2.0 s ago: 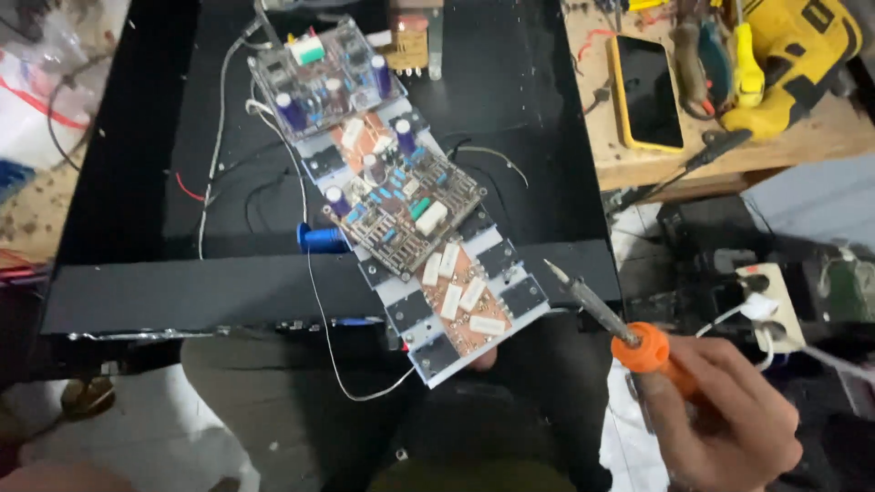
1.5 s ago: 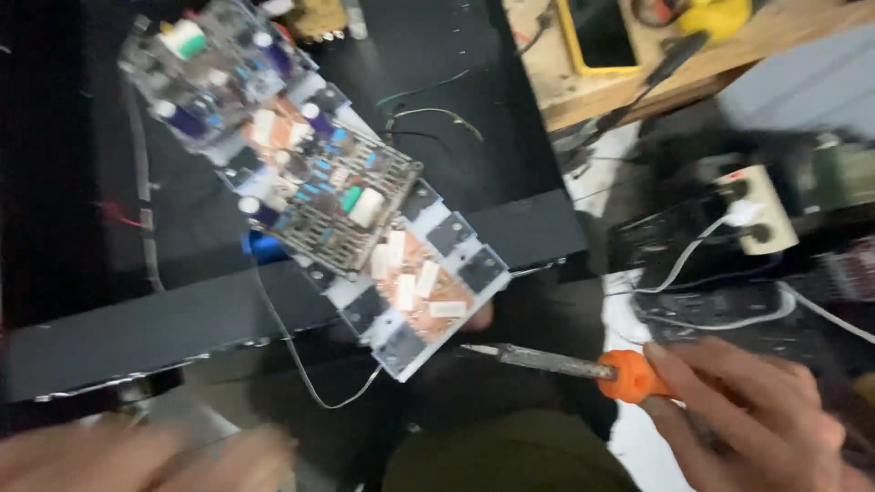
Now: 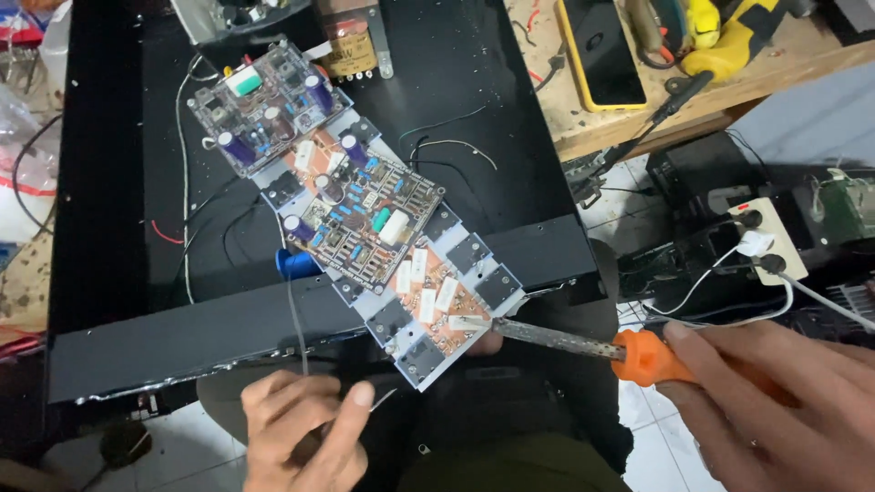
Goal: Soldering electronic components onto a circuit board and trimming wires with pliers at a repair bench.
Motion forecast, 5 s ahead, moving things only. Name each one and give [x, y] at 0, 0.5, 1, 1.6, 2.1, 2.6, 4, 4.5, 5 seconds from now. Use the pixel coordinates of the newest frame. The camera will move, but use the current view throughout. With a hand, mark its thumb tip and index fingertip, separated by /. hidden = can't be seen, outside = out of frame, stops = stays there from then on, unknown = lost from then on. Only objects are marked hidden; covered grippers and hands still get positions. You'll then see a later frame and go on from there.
orange-handled soldering iron: [637, 357] [637, 367] [637, 376] [628, 375] [623, 364] [623, 365] [647, 363] [642, 372] [642, 372]
strand of solder wire: [302, 353] [319, 336] [407, 325] [418, 329] [422, 328] [427, 327] [349, 350] [397, 340] [401, 332]
left hand: [346, 387]/[368, 376] [362, 394]/[371, 369] [375, 340]/[395, 325] [380, 330]/[397, 327] [384, 327]/[396, 330] [390, 325]/[378, 340] [318, 345]/[343, 342] [368, 343]/[389, 337] [377, 328]/[384, 334]
right hand: [676, 386]/[678, 332] [680, 398]/[672, 340] [684, 414]/[677, 346] [681, 431]/[663, 346] [681, 399]/[657, 334] [683, 423]/[654, 343] [727, 408]/[693, 355] [708, 402]/[682, 361] [713, 415]/[682, 363]

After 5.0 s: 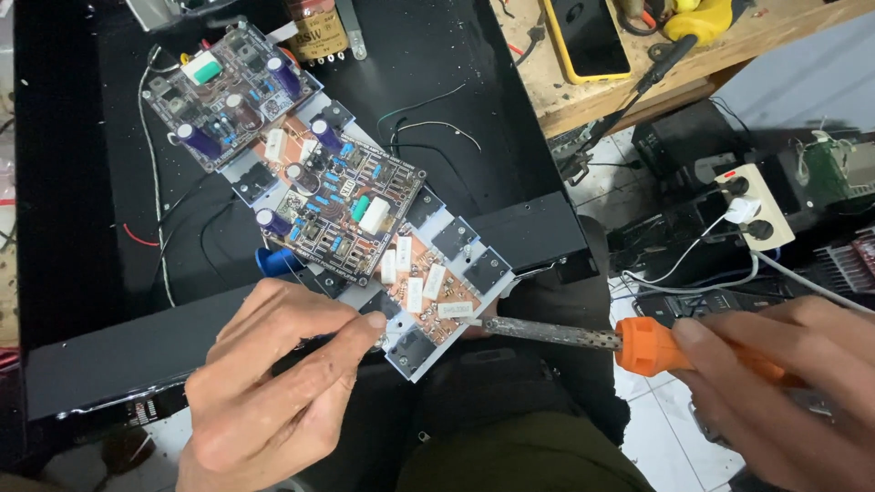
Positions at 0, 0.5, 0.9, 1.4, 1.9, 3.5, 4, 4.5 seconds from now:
orange-handled soldering iron: [640, 346] [638, 353] [635, 353] [634, 352] [636, 353] outside hidden hidden
strand of solder wire: [392, 323] [392, 335] [390, 340] [395, 338] [410, 312] hidden hidden hidden
left hand: [364, 321]/[371, 327] [358, 331]/[379, 333] [352, 332]/[375, 336] [371, 335]/[384, 340] [371, 317]/[396, 323] [369, 247]/[352, 260] unknown
right hand: [712, 384]/[680, 333] [704, 384]/[673, 341] [701, 377]/[674, 342] [702, 375]/[670, 336] [701, 383]/[671, 343] [738, 28]/[755, 53] unknown

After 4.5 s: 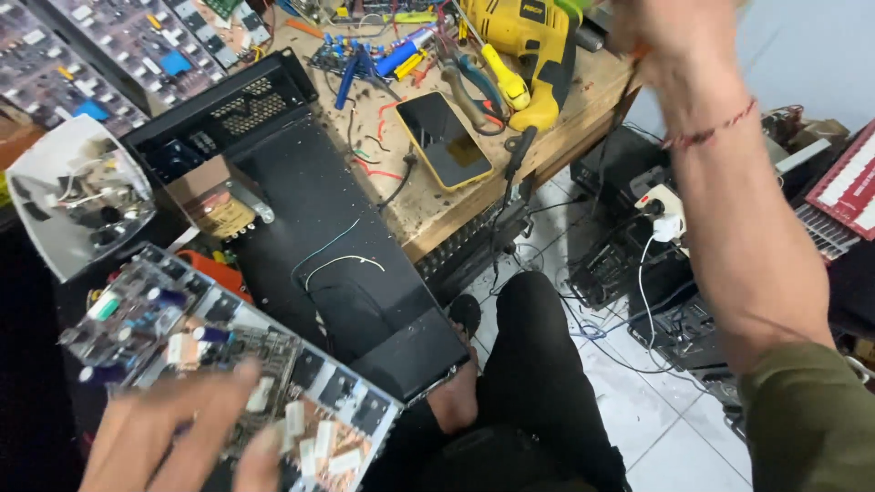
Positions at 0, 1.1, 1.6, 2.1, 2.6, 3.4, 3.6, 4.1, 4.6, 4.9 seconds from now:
orange-handled soldering iron: hidden [479, 326] [517, 453] [506, 465] [508, 456] [493, 464] stops
left hand: [274, 429]/[257, 368] outside outside outside outside outside outside outside outside outside

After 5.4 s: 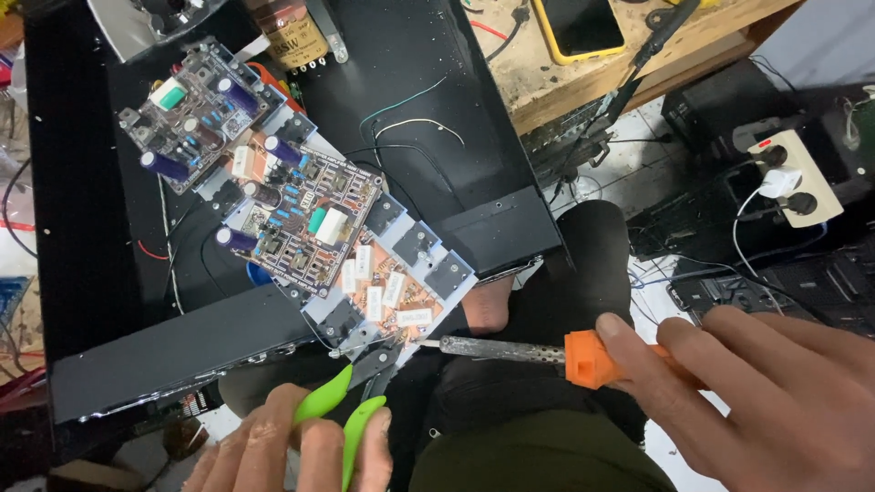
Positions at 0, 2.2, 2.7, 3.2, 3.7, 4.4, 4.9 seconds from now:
green-handled cutting pliers: [347, 411] hidden hidden [50, 284] outside [459, 283] [413, 285]

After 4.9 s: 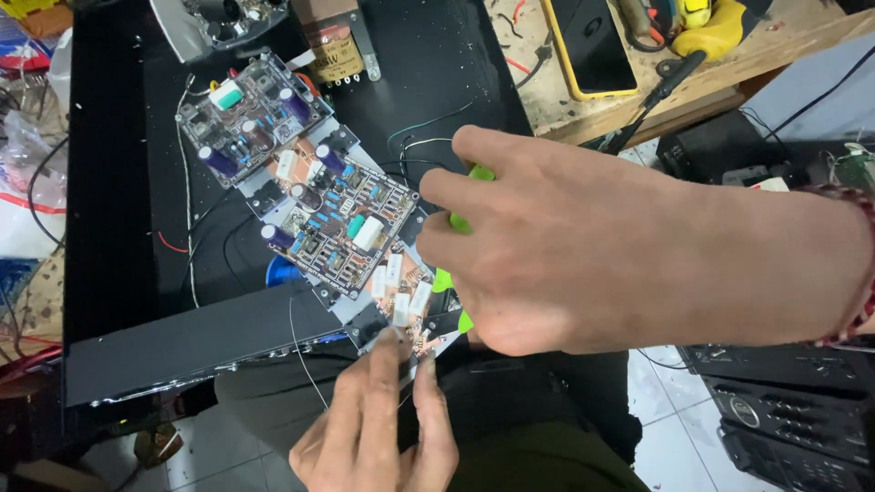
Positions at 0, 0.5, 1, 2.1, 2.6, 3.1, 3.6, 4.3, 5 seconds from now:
green-handled cutting pliers: [462, 280] [429, 263] [431, 271] [482, 304] [512, 258] [547, 279] [556, 275] [554, 294] [546, 287]
left hand: [432, 360]/[395, 334] [403, 379]/[366, 355] [398, 383]/[362, 355] [424, 360]/[393, 336] [438, 346]/[413, 320] [441, 348]/[415, 308] [452, 364]/[439, 321] [443, 393]/[428, 329] [456, 341]/[434, 316]
right hand: [463, 258]/[525, 282] [453, 268]/[530, 296] [428, 299]/[490, 262] [509, 255]/[514, 269] [508, 281]/[561, 231] [535, 270]/[578, 249] [539, 272]/[589, 249] [569, 280]/[571, 266] [545, 282]/[576, 265]

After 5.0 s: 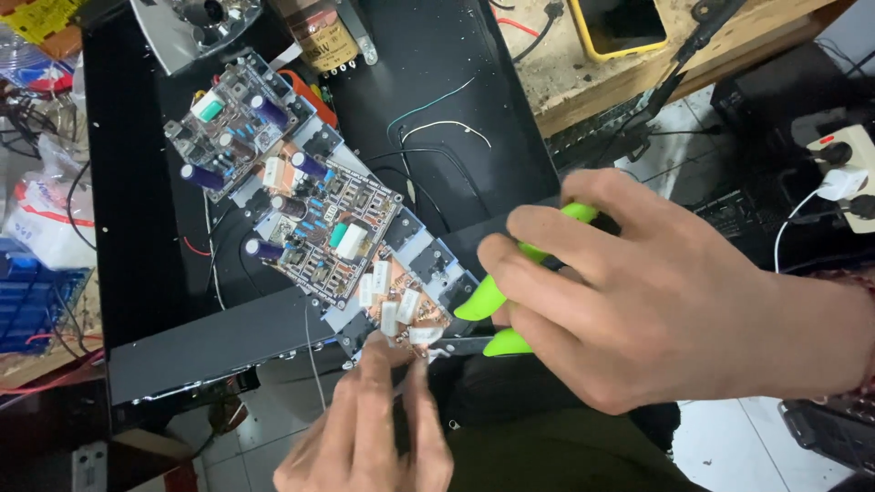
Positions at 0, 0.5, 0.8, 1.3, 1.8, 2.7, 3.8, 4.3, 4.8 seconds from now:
green-handled cutting pliers: [498, 317] [411, 295] [412, 310] [473, 360] [447, 293] [406, 272] [448, 231] [498, 260] [509, 267]
left hand: [418, 366]/[391, 343] [340, 398]/[305, 373] [363, 399]/[332, 370] [401, 380]/[367, 358] [397, 367]/[365, 346] [410, 364]/[359, 342] [388, 364]/[322, 343] [398, 389]/[382, 369] [399, 381]/[373, 342]
right hand: [493, 315]/[535, 289] [402, 327]/[477, 306] [412, 333]/[499, 343] [489, 284]/[479, 309] [444, 358]/[532, 260] [423, 306]/[460, 291] [445, 323]/[469, 158] [632, 267]/[622, 212] unknown

